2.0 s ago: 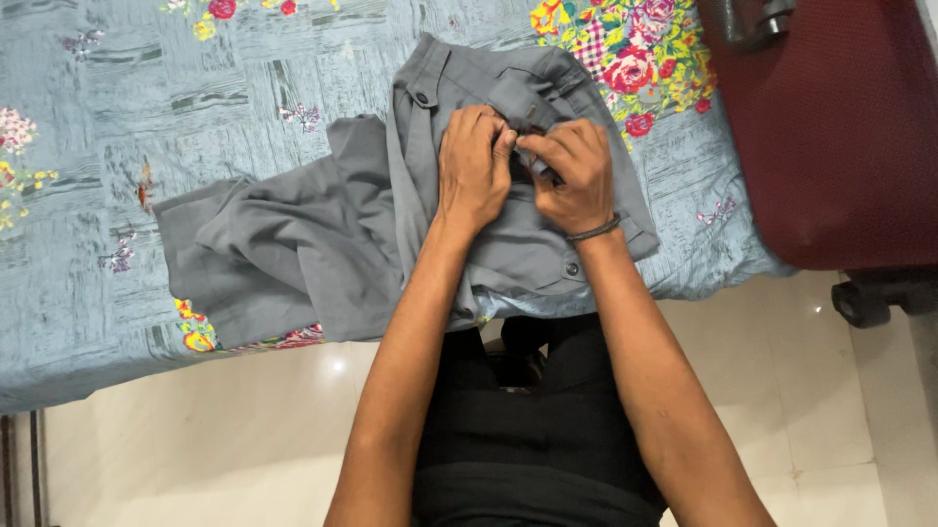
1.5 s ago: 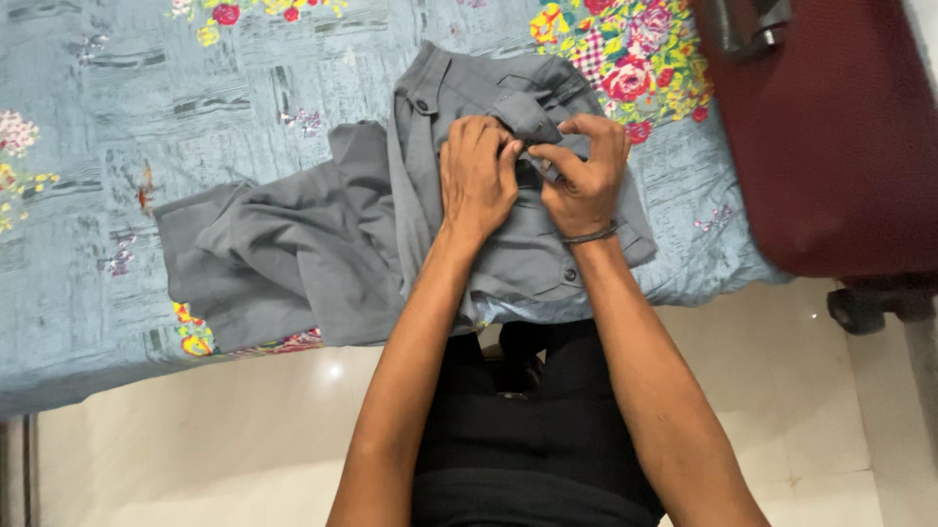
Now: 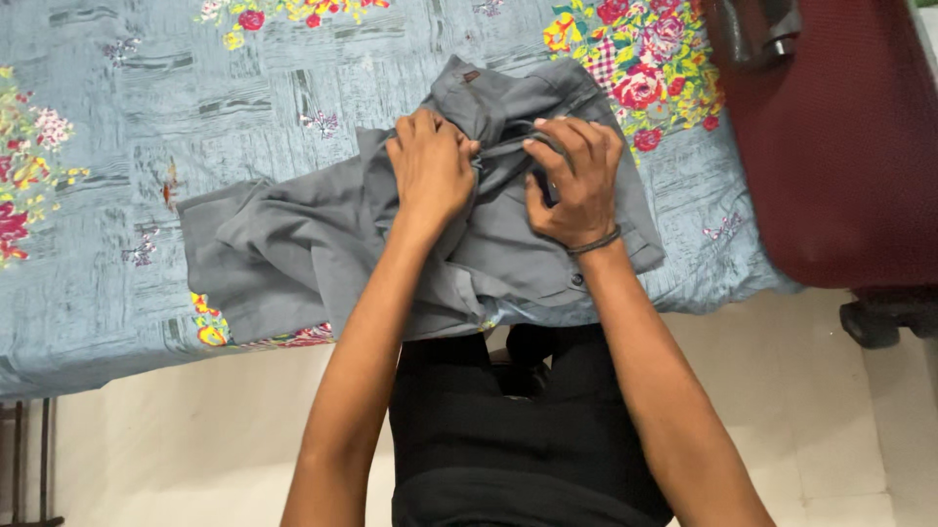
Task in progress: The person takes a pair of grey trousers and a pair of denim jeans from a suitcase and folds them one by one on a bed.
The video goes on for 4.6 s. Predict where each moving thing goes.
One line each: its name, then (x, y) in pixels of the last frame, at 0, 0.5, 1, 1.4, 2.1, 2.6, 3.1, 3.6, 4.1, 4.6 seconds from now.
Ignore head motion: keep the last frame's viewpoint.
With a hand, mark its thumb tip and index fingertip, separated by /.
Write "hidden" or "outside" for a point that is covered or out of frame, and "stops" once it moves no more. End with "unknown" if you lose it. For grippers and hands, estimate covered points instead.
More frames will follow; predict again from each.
grey trousers: (437, 217) (433, 214) (430, 208) (430, 206) (425, 209) stops
left hand: (471, 145)/(458, 141) (465, 164)/(458, 133) (470, 134)/(483, 118) (487, 172)/(500, 147) (506, 154)/(494, 152) (505, 160)/(497, 157) (510, 169)/(500, 163) (485, 164)/(475, 163) (495, 153)/(473, 143) (446, 123)/(439, 134)
right hand: (533, 175)/(532, 146) (544, 167)/(523, 161) (553, 169)/(537, 160) (529, 167)/(521, 155) (531, 166)/(523, 167) (519, 166)/(528, 156) (521, 165)/(527, 167) (532, 161)/(541, 162) (514, 177)/(519, 165) (516, 176)/(542, 185)

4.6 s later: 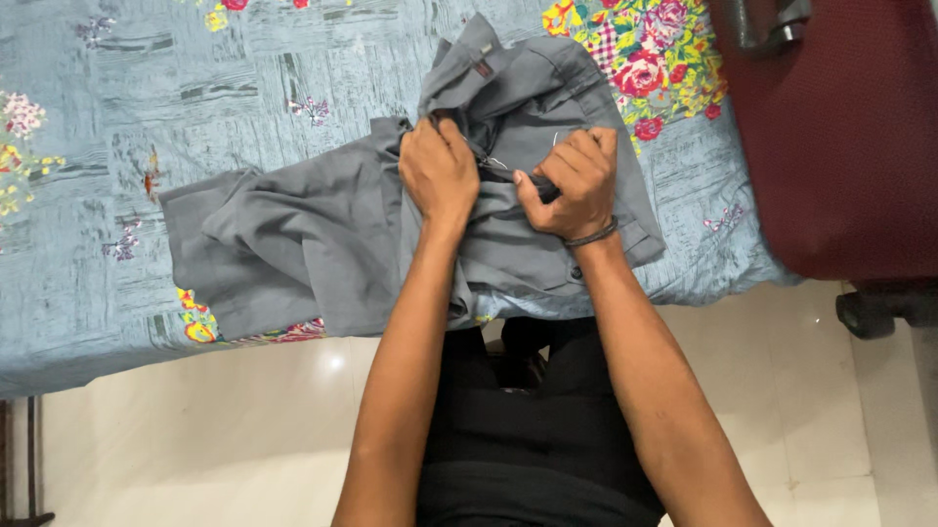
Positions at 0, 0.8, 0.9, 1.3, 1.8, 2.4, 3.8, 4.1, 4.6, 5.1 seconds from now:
grey trousers: (419, 205) (433, 212) (432, 215) (437, 220) (436, 218) (431, 215) (472, 179) (447, 168) (438, 86) (454, 188)
left hand: (445, 118)/(439, 129) (402, 154)/(422, 169) (356, 163)/(404, 137) (476, 150)/(458, 187) (454, 63)/(421, 108) (474, 138)/(445, 115) (389, 125)/outside (286, 97)/(317, 57) outside outside
right hand: (518, 173)/(544, 183) (577, 142)/(632, 107) (574, 148)/(621, 108) (535, 195)/(555, 188) (566, 196)/(562, 193) (564, 181)/(574, 149) (738, 85)/(751, 35) outside unknown

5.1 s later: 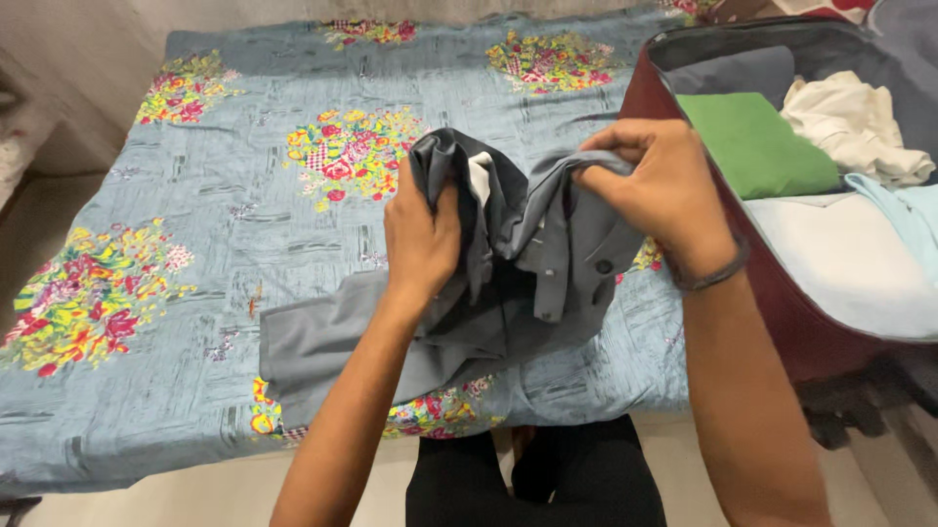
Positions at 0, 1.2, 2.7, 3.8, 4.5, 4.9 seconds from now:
grey trousers: (484, 278) (512, 216) (498, 199) (329, 286) (174, 254) (198, 264)
left hand: (446, 179)/(430, 154) outside (484, 171)/(469, 135) (236, 305)/(194, 287) (50, 265)/outside (198, 317)/(157, 298)
right hand: (580, 171)/(585, 157) (502, 354)/(484, 299) (590, 132)/(633, 50) (247, 304)/(273, 218) (95, 264)/(106, 190) (217, 324)/(189, 299)

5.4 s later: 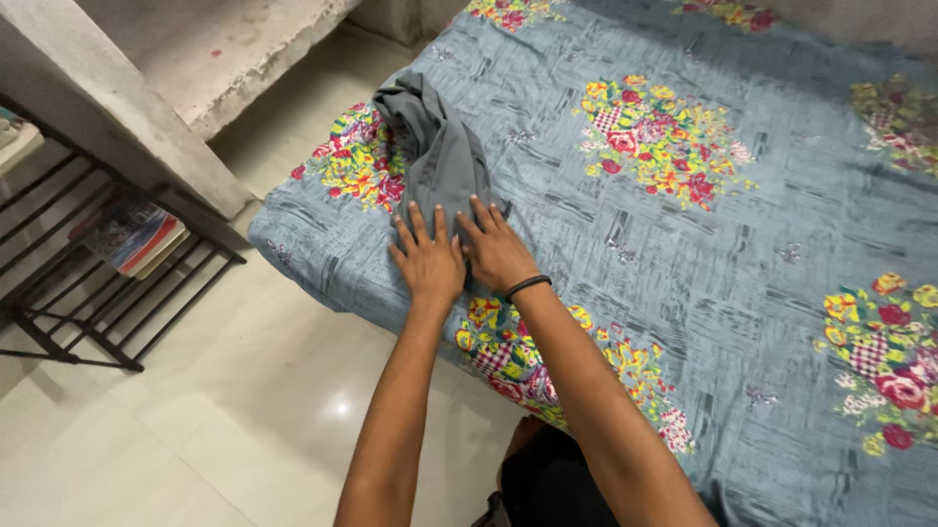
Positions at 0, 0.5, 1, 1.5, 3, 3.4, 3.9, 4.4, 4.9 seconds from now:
grey trousers: (440, 164) (447, 211) stops
left hand: (457, 238)/(435, 205) (541, 253)/(508, 219) (727, 321)/(688, 265) (936, 381)/(871, 294) outside outside outside outside outside
right hand: (467, 249)/(460, 214) (552, 259)/(548, 224) (739, 326)/(751, 282) (937, 387)/outside outside outside outside outside outside

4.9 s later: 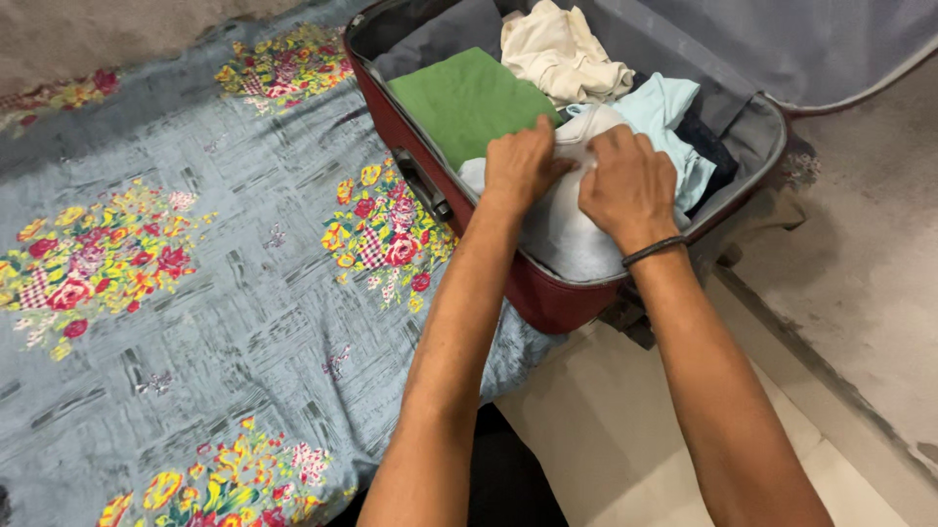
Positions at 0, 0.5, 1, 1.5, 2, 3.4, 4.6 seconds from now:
light blue denim jeans: (569, 205) (590, 172) (579, 105) (309, 259) (373, 325) (360, 332) (358, 334)
left hand: (575, 168)/(540, 135) (622, 123)/(582, 85) outside (203, 261)/(184, 280) (323, 363)/(277, 357) (343, 324)/(296, 296) (337, 341)/(297, 314)
right hand: (589, 174)/(594, 145) (625, 127)/(656, 93) (627, 137)/(564, 86) (392, 226)/(392, 203) (421, 280)/(432, 263) (359, 316)/(361, 269) (363, 317)/(365, 274)

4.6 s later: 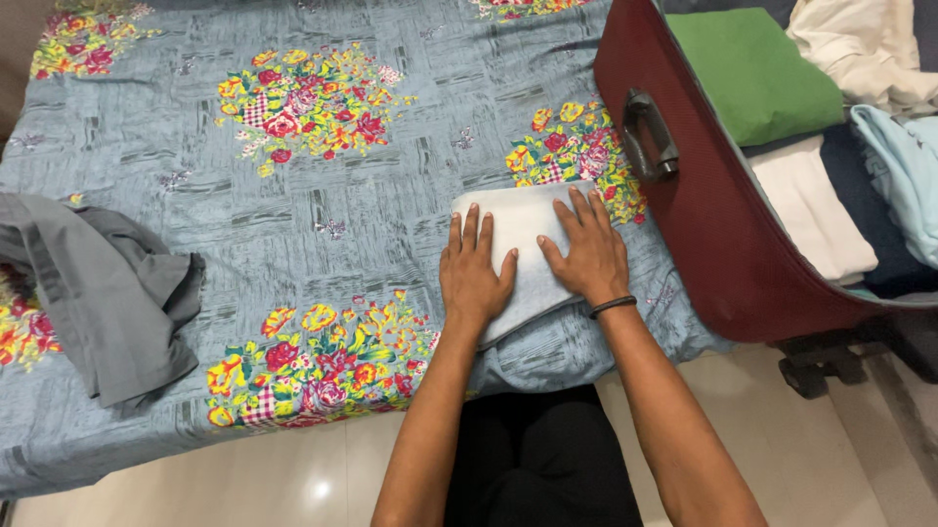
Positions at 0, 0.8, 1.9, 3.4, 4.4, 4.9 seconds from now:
light blue denim jeans: (528, 256) (527, 250) (525, 251) (454, 265) stops
left hand: (514, 253)/(486, 215) (508, 253)/(481, 216) (471, 244)/(476, 239) (326, 278)/(292, 262) (461, 265)/(424, 222) (461, 264)/(424, 220)
right hand: (542, 241)/(558, 201) (571, 251)/(602, 242) (498, 281)/(512, 254) (499, 279)/(507, 237) (533, 257)/(571, 223) (569, 220)/(604, 220)

